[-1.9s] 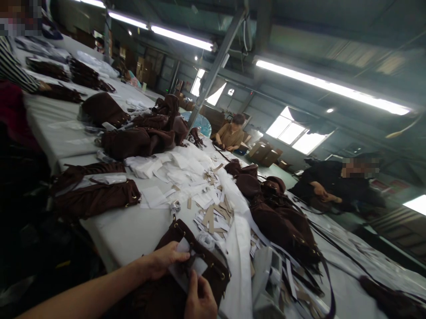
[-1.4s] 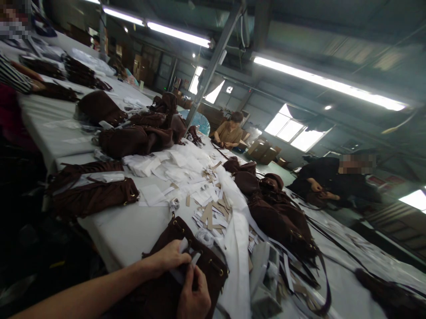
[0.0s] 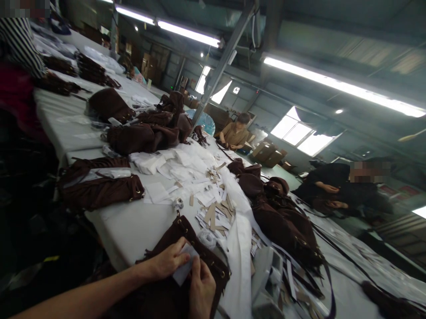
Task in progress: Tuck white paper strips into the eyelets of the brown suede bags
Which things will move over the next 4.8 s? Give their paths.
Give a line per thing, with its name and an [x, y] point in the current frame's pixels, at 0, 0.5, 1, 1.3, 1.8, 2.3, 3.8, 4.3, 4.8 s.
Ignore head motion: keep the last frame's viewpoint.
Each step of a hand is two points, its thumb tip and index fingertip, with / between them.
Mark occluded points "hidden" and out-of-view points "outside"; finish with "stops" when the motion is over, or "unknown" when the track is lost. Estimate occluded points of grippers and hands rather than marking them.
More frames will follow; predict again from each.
left hand: [191, 254]/[188, 254] [191, 265]/[191, 257] [187, 254]/[189, 256] [187, 259]/[194, 259] [187, 272]/[195, 277] [191, 260]/[185, 267] stops
right hand: [196, 256]/[190, 259] [197, 250]/[191, 251] [192, 248]/[188, 254] [193, 250]/[188, 256] [204, 254]/[193, 270] [197, 254]/[187, 260] outside [265, 316]/outside [191, 252]/[189, 273]

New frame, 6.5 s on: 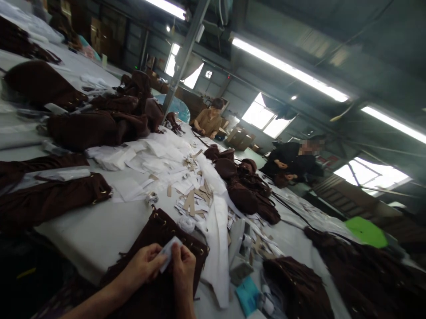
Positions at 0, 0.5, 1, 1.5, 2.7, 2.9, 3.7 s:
left hand: [168, 253]/[163, 261] [166, 255]/[162, 261] [166, 255]/[162, 260] [164, 255]/[160, 261] [167, 246]/[161, 255] [165, 245]/[159, 255] [164, 244]/[165, 249]
right hand: [174, 244]/[169, 256] [257, 258]/[246, 266] [252, 268]/[248, 271] [247, 270]/[240, 279] [166, 250]/[168, 269] [168, 250]/[167, 269] [166, 255]/[160, 262]

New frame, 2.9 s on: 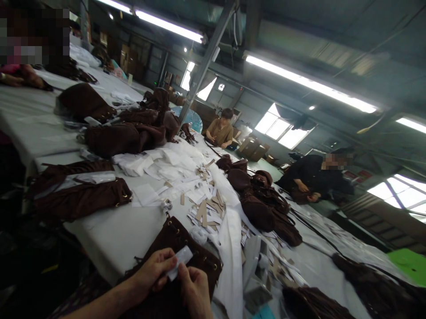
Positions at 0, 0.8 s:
right hand: [182, 261]/[180, 282] [180, 266]/[173, 272]

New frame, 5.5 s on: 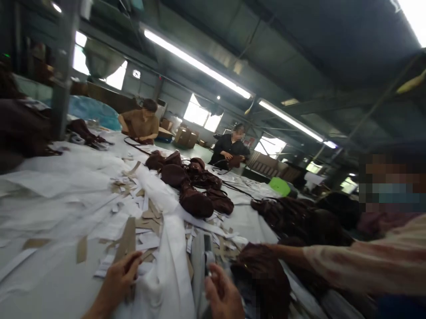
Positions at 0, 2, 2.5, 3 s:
left hand: [141, 260]/[143, 255] outside unknown

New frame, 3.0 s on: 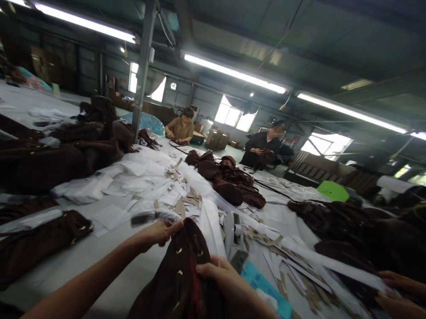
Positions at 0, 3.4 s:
brown suede bag with wrapped strap: [176, 276] [159, 268]
left hand: [183, 220]/[179, 235] [130, 260]/[116, 239]
right hand: [197, 269]/[191, 265] [197, 263]/[200, 246]

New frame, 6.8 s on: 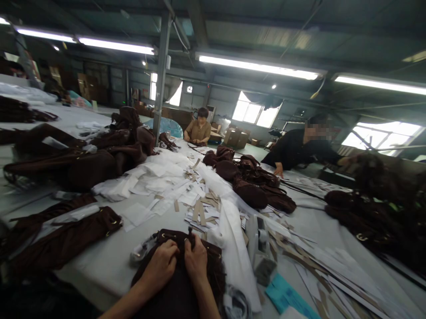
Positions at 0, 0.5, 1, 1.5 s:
left hand: [173, 256]/[180, 258] [176, 237]/[178, 241] [187, 247]/[191, 254] [189, 238]/[189, 242]
right hand: [189, 240]/[188, 235] [193, 258]/[185, 256] [196, 252]/[192, 259] [186, 251]/[184, 260]

